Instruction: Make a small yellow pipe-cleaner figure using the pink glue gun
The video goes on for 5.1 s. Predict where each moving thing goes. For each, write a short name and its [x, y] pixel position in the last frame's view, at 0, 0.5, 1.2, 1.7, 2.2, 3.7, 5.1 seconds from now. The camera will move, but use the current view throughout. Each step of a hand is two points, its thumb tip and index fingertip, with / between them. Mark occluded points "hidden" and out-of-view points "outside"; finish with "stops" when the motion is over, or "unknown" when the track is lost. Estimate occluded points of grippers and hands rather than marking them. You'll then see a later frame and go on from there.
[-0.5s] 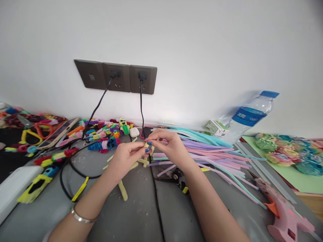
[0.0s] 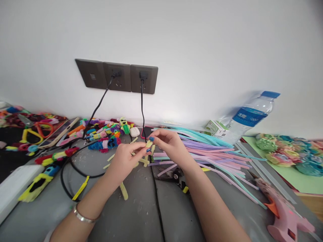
left hand: [148, 150]/[151, 150] [146, 148]/[149, 148] [148, 148]/[148, 149] [147, 145]/[150, 146] [146, 143]/[149, 149] [150, 147]/[148, 156] [145, 141]/[147, 153]
right hand: [149, 137]/[149, 142] [150, 137]/[150, 140] [148, 141]/[149, 141] [151, 140]/[152, 140] [152, 138]/[152, 140] [153, 148]/[154, 145] [151, 144]/[150, 145]

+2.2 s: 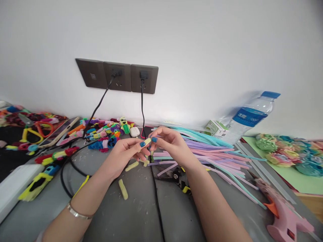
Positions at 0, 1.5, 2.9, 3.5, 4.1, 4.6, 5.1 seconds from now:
folded yellow pipe cleaner: [147, 142] [148, 148] [145, 148] [143, 136] [143, 170] [147, 155] [152, 145]
pink glue gun: [284, 214] [284, 214] [284, 214] [284, 214] [284, 214] [284, 214] [293, 220]
left hand: [146, 143]/[149, 149] [150, 147]/[148, 156] [145, 141]/[147, 153] [137, 138]/[137, 136] [146, 161]/[143, 167] [145, 154]/[145, 155] [143, 148]/[142, 144]
right hand: [152, 137]/[152, 140] [153, 148]/[154, 145] [151, 144]/[150, 145] [155, 135]/[153, 135] [194, 116]/[190, 118] [199, 115]/[190, 117] [292, 188]/[309, 217]

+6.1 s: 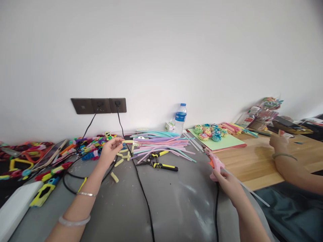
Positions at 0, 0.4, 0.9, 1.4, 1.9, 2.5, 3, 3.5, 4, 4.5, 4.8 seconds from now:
pink glue gun: [216, 165] [223, 154] [156, 129] [150, 142] [147, 143] [147, 143] [147, 143] [148, 142] [149, 141] stops
left hand: [125, 144]/[123, 142] [122, 146]/[120, 144] [122, 147]/[121, 146] [120, 147]/[120, 146] [121, 147]/[122, 147] [121, 148]/[122, 147] [121, 147]/[121, 147] [120, 147]/[120, 146] stops
right hand: [212, 169]/[212, 177] [216, 164]/[218, 165] [153, 139]/[156, 146] [147, 148]/[146, 155] [145, 150]/[144, 156] [144, 150]/[146, 157] [145, 151]/[148, 158] [145, 151]/[149, 157] [146, 149]/[150, 156] stops

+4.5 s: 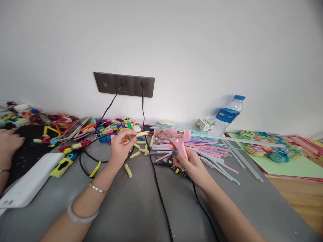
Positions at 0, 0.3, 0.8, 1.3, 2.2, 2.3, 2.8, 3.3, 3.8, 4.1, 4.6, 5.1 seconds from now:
folded yellow pipe cleaner: [142, 134] [142, 134] [142, 133] [143, 133] [139, 131] [138, 130] [139, 131] [138, 131] [145, 138] stops
pink glue gun: [178, 138] [178, 138] [225, 128] [296, 209] [259, 195] [256, 194] stops
folded yellow pipe cleaner: [143, 150] [143, 150] [143, 150] [143, 150] [143, 150] [143, 150] [141, 149] [152, 131] [150, 132] [148, 134] [146, 135] [145, 136]
left hand: [137, 136]/[137, 136] [136, 136]/[136, 136] [135, 135]/[134, 133] [136, 135]/[135, 133] [134, 133]/[133, 131] [134, 132]/[133, 131] [134, 132]/[133, 131] [134, 131]/[133, 131] [142, 138]/[141, 137] stops
right hand: [174, 150]/[178, 161] [174, 150]/[177, 159] [227, 137]/[212, 147] [293, 205]/[290, 226] [223, 180]/[220, 183] [194, 167]/[191, 168] [148, 149]/[146, 150] [155, 133]/[155, 134] [151, 133]/[152, 135] [150, 135]/[151, 137] [149, 137]/[150, 139] [148, 136]/[149, 139]

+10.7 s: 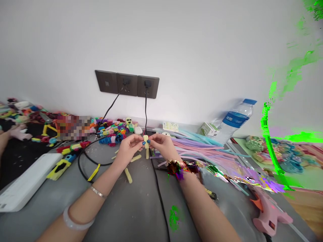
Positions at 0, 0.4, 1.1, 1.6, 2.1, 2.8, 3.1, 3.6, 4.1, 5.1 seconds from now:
left hand: [146, 142]/[143, 141] [145, 141]/[142, 141] [144, 140]/[142, 141] [144, 141]/[142, 141] [144, 142]/[142, 142] [144, 143]/[142, 143] [145, 142]/[142, 143] [144, 142]/[142, 142] [145, 142]/[146, 140] [139, 141]/[141, 140]
right hand: [147, 140]/[148, 141] [147, 141]/[147, 140] [148, 143]/[148, 141] [148, 144]/[147, 141] [148, 144]/[148, 142] [148, 145]/[149, 142] [148, 144]/[148, 142] [147, 144]/[149, 142] [147, 142]/[149, 134] [148, 140]/[148, 138]

